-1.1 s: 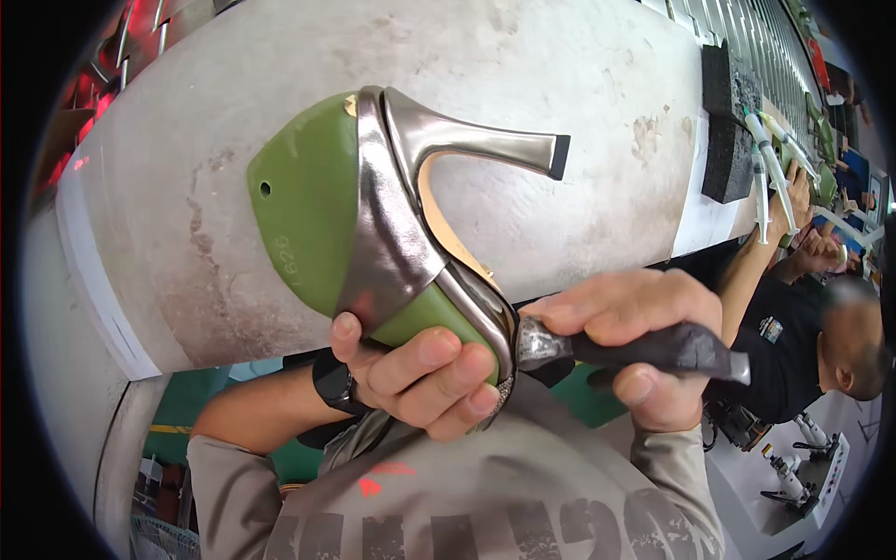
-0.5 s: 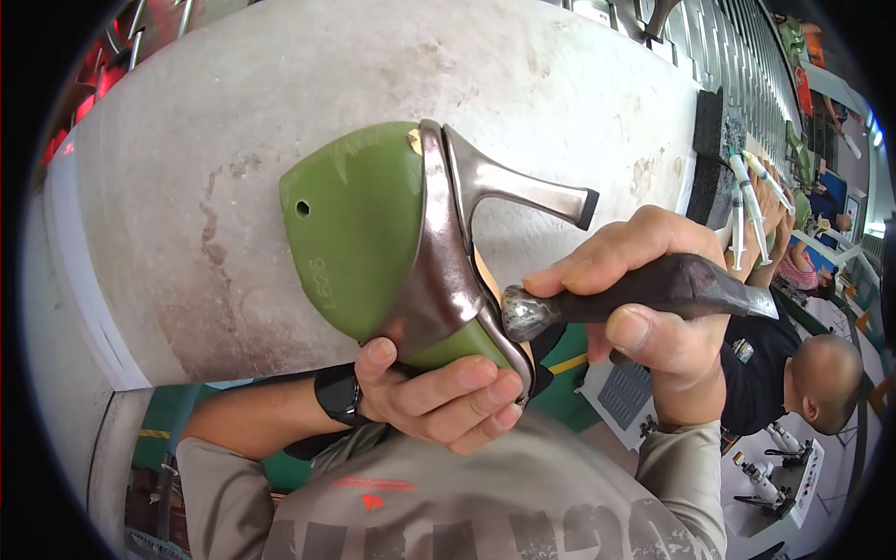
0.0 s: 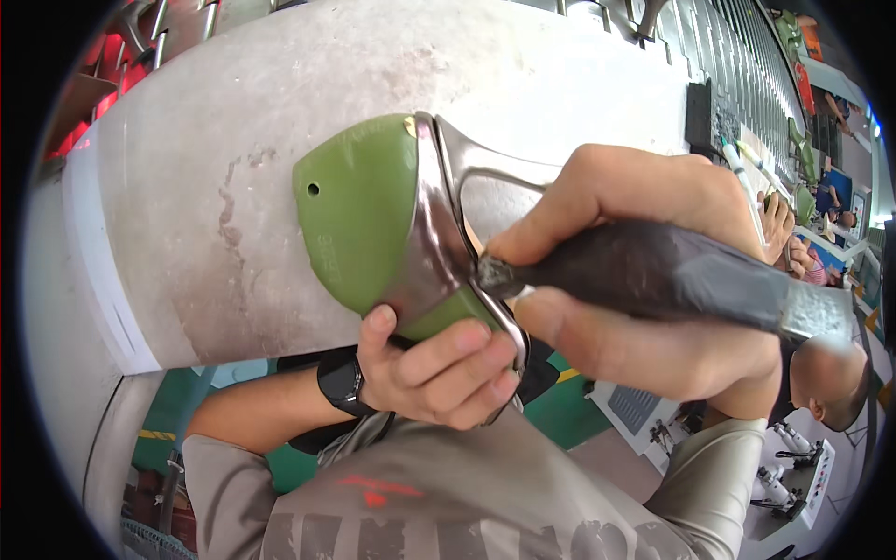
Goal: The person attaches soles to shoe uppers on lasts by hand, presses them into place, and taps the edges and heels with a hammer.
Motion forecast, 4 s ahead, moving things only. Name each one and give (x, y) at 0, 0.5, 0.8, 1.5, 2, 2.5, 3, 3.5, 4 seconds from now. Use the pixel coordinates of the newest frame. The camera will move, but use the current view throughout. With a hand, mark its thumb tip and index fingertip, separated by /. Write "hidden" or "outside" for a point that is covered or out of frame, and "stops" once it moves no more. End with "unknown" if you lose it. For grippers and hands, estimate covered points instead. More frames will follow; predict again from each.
metallic high-heeled shoe on green last: (420, 252) (438, 263) (429, 268) (442, 267) (442, 267) (455, 265) (457, 271) (457, 259) (511, 280)
dark cobbler's hammer: (665, 273) (642, 227) (626, 208) (756, 254) (647, 260) (717, 419) (705, 488) (648, 452) (694, 323)
left hand: (497, 356)/(505, 367) (438, 278)/(445, 147) (430, 279)/(420, 159) (434, 289)/(445, 148) (427, 301)/(447, 145) (445, 314)/(530, 268) (450, 318)/(535, 272) (443, 307)/(534, 256) (248, 130)/(573, 128)
right hand: (559, 314)/(536, 257) (692, 153)/(624, 169) (688, 165)/(618, 186) (817, 234)/(754, 192) (686, 153)/(585, 160) (769, 421)/(752, 385) (708, 441)/(677, 406) (614, 392)/(608, 378) (452, 354)/(640, 362)

